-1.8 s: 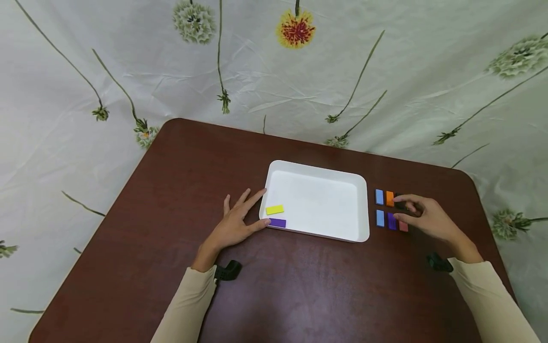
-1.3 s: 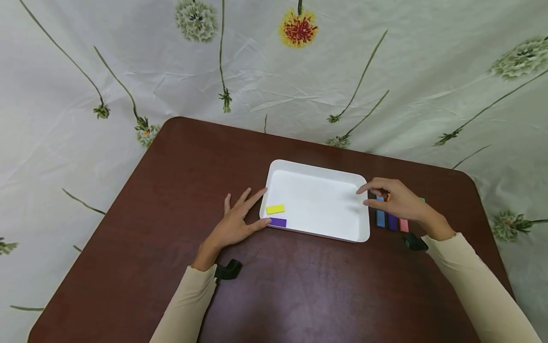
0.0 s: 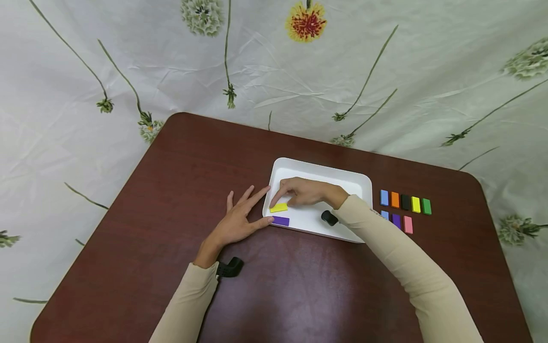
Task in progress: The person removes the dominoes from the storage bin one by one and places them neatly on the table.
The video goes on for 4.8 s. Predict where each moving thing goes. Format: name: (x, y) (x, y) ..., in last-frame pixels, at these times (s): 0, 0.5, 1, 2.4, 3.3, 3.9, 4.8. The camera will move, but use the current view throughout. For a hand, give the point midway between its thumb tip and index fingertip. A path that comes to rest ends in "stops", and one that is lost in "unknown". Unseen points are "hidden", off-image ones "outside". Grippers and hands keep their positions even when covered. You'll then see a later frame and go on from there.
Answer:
yellow domino: (279, 208) (279, 208) (280, 208) (297, 200) (349, 193) (394, 203) (420, 225)
right hand: (271, 205) (269, 208) (269, 209) (286, 201) (336, 196) (380, 205) (406, 224)

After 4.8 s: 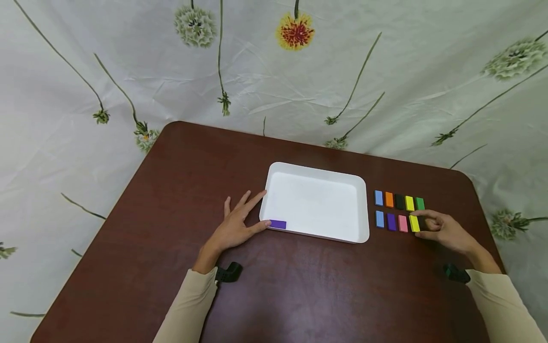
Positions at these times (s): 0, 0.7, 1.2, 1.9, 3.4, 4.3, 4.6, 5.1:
right hand: (401, 223) (401, 225) (400, 225) (400, 224) (334, 191) (271, 216) (267, 221) (268, 225)

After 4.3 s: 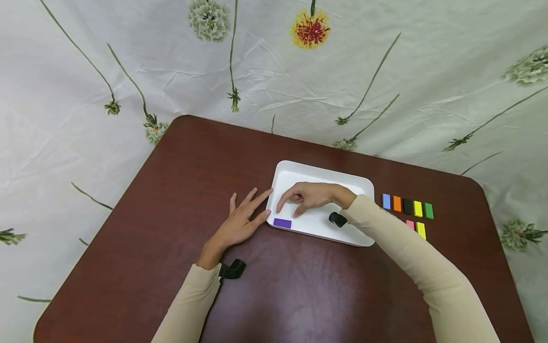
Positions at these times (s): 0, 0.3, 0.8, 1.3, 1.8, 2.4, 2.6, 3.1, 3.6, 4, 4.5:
purple domino: (283, 223) (283, 223) (283, 223) (284, 223) (283, 222) (286, 215) (290, 211) (322, 198) (368, 195) (410, 209) (435, 227)
right hand: (276, 215) (272, 219) (272, 223) (273, 224) (272, 223) (276, 216) (281, 211) (310, 198) (356, 196) (399, 210) (421, 226)

